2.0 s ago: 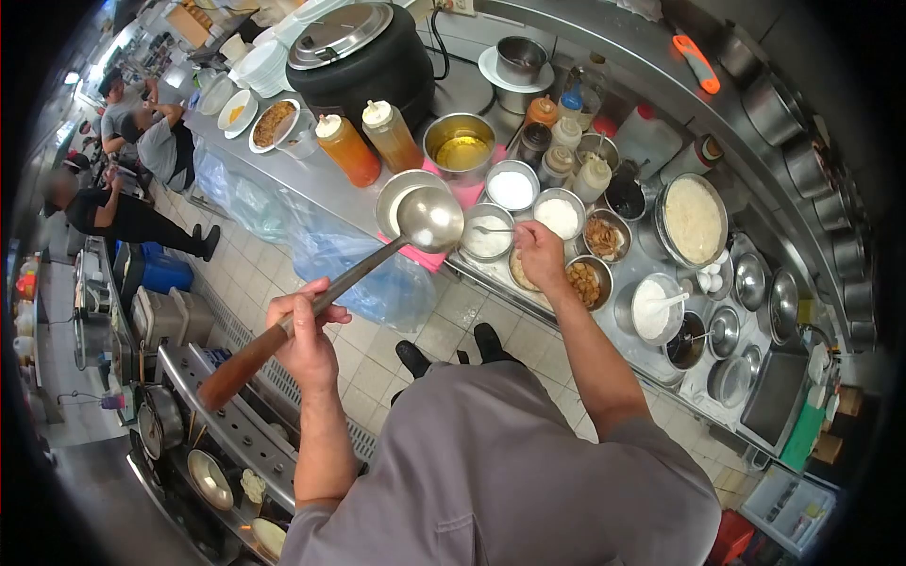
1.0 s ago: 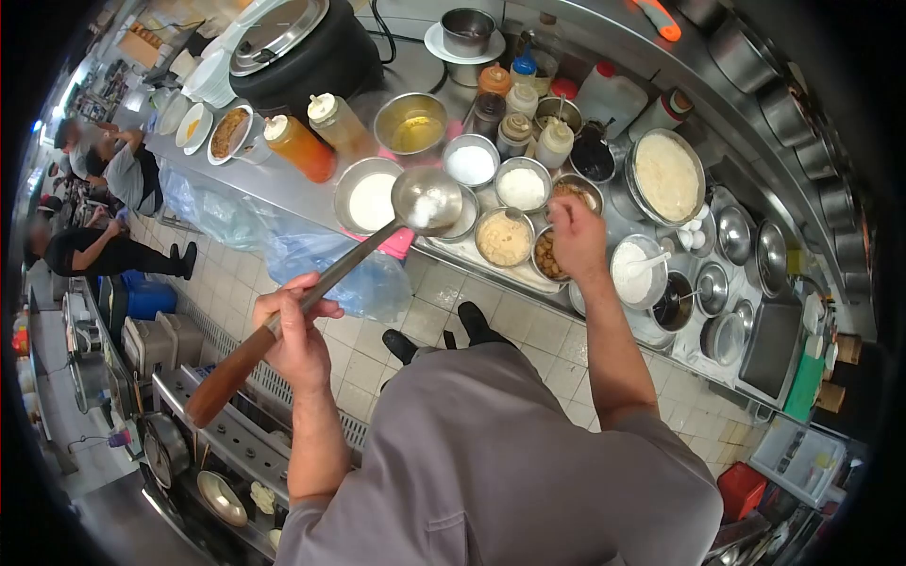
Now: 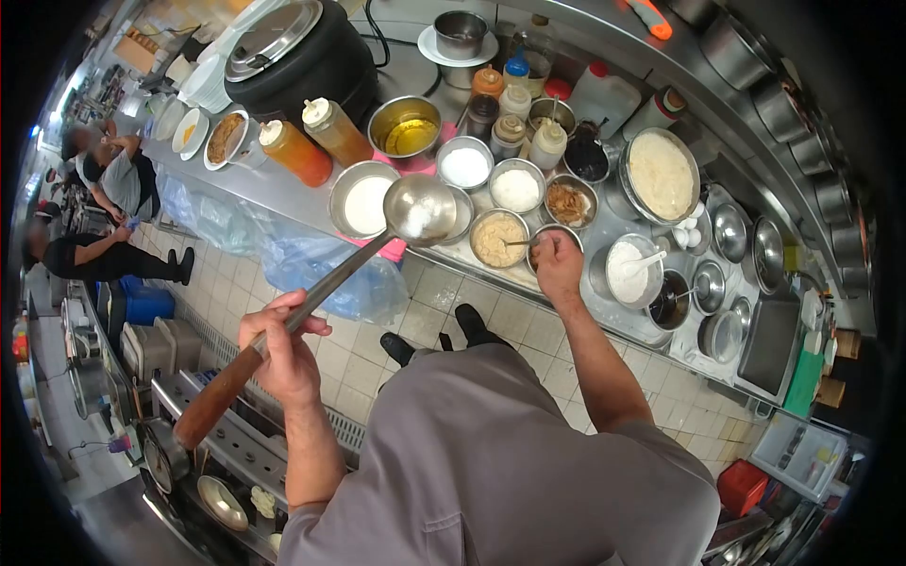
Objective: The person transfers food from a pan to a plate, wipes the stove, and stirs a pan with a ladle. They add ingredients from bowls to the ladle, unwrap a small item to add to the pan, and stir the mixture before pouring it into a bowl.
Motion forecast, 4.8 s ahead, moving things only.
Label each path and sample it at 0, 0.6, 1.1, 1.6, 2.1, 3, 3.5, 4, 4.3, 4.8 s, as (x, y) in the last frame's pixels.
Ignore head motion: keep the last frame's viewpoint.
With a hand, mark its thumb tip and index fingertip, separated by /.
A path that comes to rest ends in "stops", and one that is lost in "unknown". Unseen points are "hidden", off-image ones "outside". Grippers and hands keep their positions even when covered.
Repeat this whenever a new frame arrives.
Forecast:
steel ladle with wooden handle: (337, 277) (359, 271) (349, 255) (295, 266) (264, 355) hidden hidden (309, 560) (305, 553) (305, 529)
small metal spoon: (521, 243) (516, 212) (513, 227) (507, 216) (507, 216) hidden hidden hidden hidden hidden
left hand: (266, 320)/(282, 314) (307, 299)/(318, 294) (280, 292)/(293, 289) (192, 342)/(211, 318) (202, 451)/(209, 439) unknown
right hand: (544, 235)/(540, 238) (558, 209)/(551, 210) (537, 235)/(551, 214) unknown

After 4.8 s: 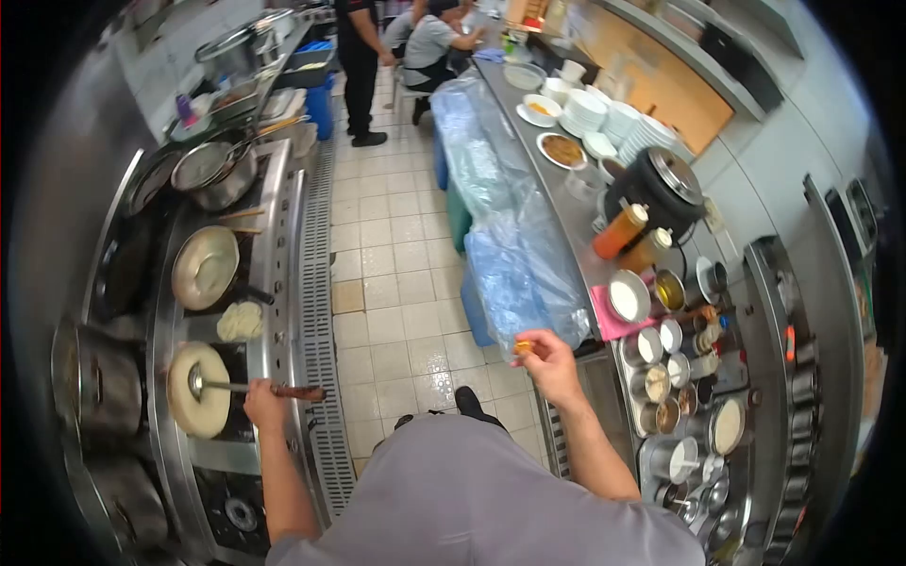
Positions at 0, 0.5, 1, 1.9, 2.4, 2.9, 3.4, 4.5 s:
gold foil-wrapped bouillon cube: (522, 347) (513, 285) (409, 295) (298, 397) (251, 442) (221, 438) (223, 446) (230, 437)
left hand: (275, 390)/(271, 388) (281, 399)/(265, 373) (410, 325)/(390, 299) (314, 421)/(300, 412) (259, 453)/(255, 461) (222, 455)/(223, 453) (222, 449)/(220, 447) (225, 443)/(222, 441)
right hand: (524, 347)/(521, 336) (505, 289)/(503, 285) (418, 300)/(400, 293) (309, 403)/(296, 399) (254, 431)/(241, 422) (222, 426)/(212, 418) (227, 435)/(222, 437) (233, 423)/(232, 422)

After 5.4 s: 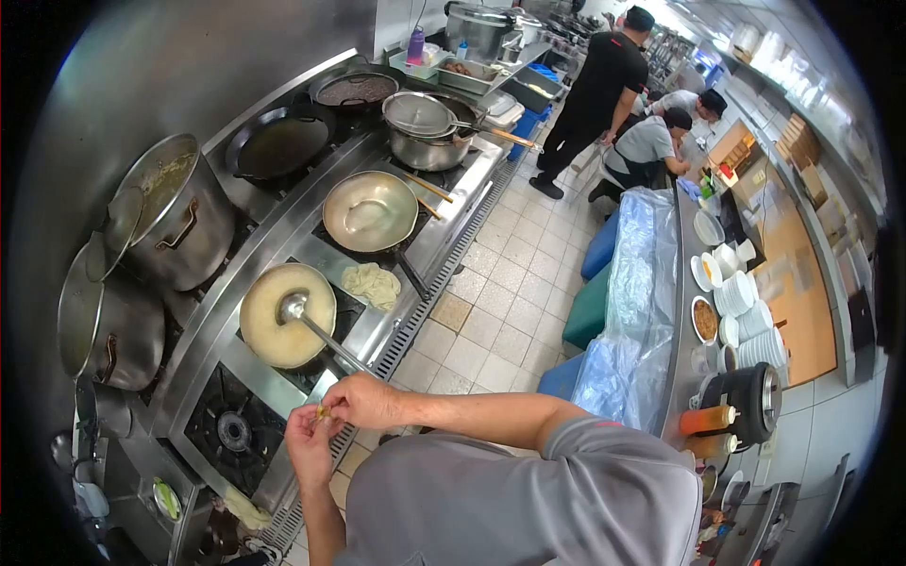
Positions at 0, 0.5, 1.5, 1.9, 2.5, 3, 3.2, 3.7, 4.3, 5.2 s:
steel ladle with wooden handle: (334, 345) (334, 345) (334, 345) (334, 345) (334, 345) (334, 345) (334, 345) (334, 345) (334, 345) (358, 308)
gold foil-wrapped bouillon cube: (324, 412) (307, 417) (295, 436) (337, 457) (630, 511) hidden hidden hidden hidden hidden
left hand: (327, 416)/(319, 408) (309, 421)/(305, 415) (291, 444)/(290, 436) (322, 463)/(328, 449) (631, 504)/(637, 499) (690, 555)/(690, 558) (682, 554)/(681, 558) (610, 514)/(613, 509) (344, 530)/(346, 518) (405, 530)/(403, 529)
right hand: (335, 414)/(331, 409) (315, 414)/(310, 411) (291, 405)/(286, 396) (365, 413)/(369, 418) (632, 517)/(640, 501) unknown

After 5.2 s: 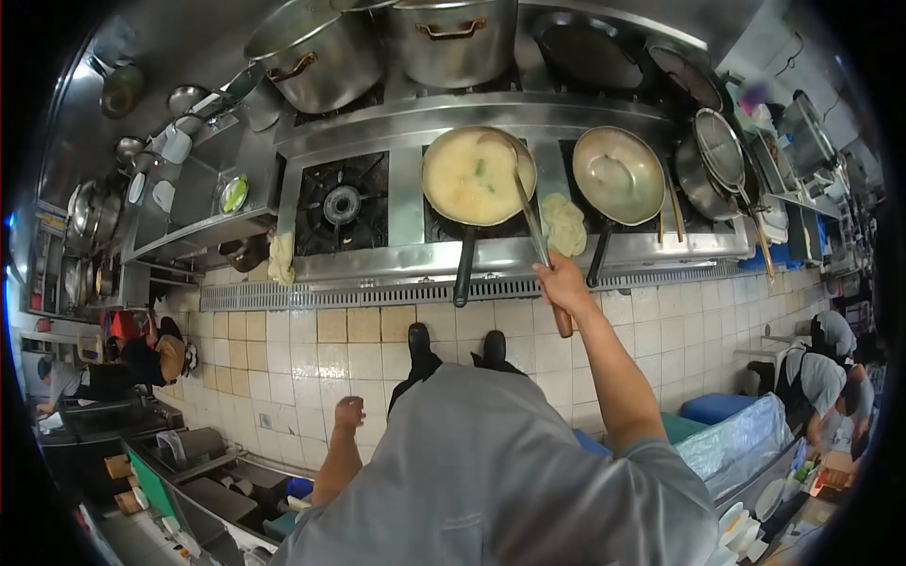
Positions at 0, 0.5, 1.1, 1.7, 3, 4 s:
steel ladle with wooden handle: (535, 231) (524, 254) (547, 230) (524, 226) (543, 243) (516, 241)
green leafy vegetable: (481, 168) (469, 192) hidden hidden (485, 181) (447, 200)
left hand: (358, 398)/(359, 395) (355, 387)/(356, 387) (355, 369)/(355, 370) (351, 375)/(350, 374) stops
right hand: (539, 262)/(543, 256) (526, 264)/(516, 270) (537, 271)/(533, 266) (528, 253)/(522, 249) (535, 281)/(535, 281) (522, 263)/(514, 262)

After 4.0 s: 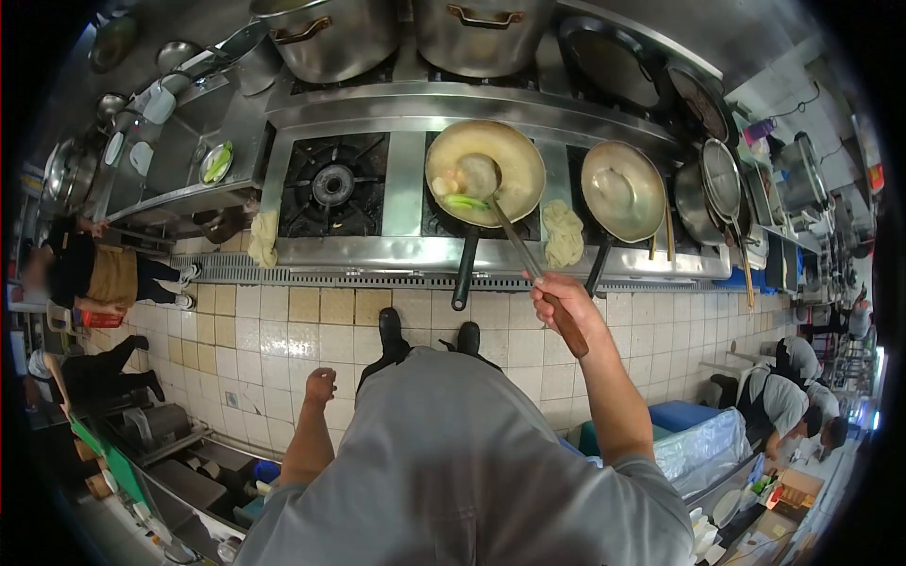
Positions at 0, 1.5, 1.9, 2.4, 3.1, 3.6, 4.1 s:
steel ladle with wooden handle: (521, 248) (540, 246) (537, 241) (547, 234) (541, 247) (532, 245) (518, 237)
green leafy vegetable: (464, 202) (508, 191) (499, 188) (501, 199) (470, 212) (473, 204) (468, 198)
left hand: (334, 372)/(333, 372) (338, 354)/(336, 352) (340, 352)/(337, 351) (336, 365)/(335, 365) (336, 376)/(335, 374) (331, 360)/(329, 359) (335, 368)/(334, 368)
right hand: (539, 280)/(529, 277) (554, 271)/(539, 269) (559, 275)/(534, 266) (569, 301)/(567, 276) (578, 278)/(562, 277) (545, 289)/(541, 286) (532, 285)/(531, 272)

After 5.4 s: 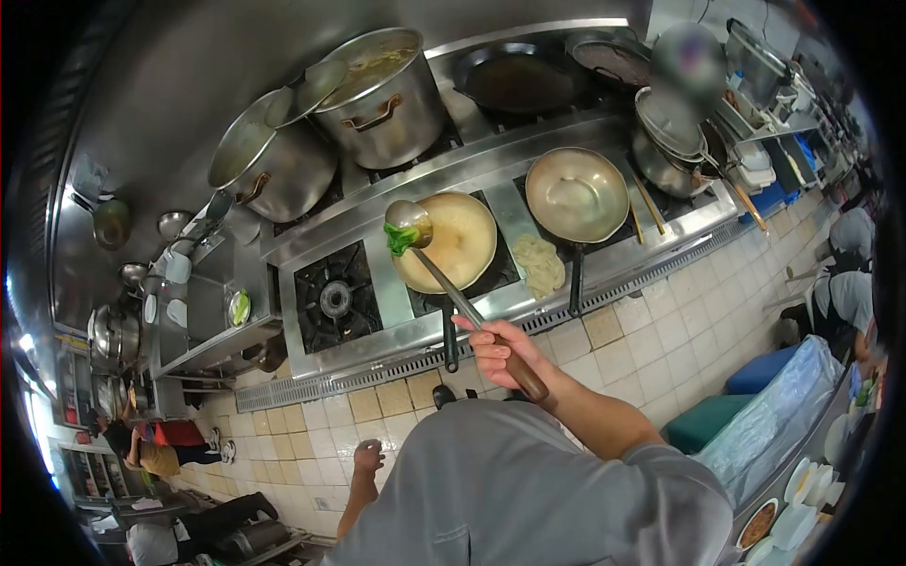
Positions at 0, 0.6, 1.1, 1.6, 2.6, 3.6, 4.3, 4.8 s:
steel ladle with wooden handle: (456, 297) (454, 337) (563, 401) (779, 470) (800, 497) (542, 307) (462, 314) (471, 285)
green leafy vegetable: (402, 238) (402, 256) (524, 300) (814, 412) hidden hidden hidden hidden
left hand: (379, 442)/(379, 442) (390, 450)/(390, 449) (431, 401)/(432, 400) (542, 391)/(539, 386) (573, 399)/(565, 393) (440, 478)/(440, 466) (401, 426)/(403, 424) (392, 434)/(393, 434)
right hand: (484, 325)/(459, 322) (468, 345)/(441, 344) (561, 427)/(549, 428) (762, 492)/(761, 476) (790, 493)/(791, 495) (566, 346)/(564, 320) (484, 331)/(478, 334) (494, 323)/(489, 316)

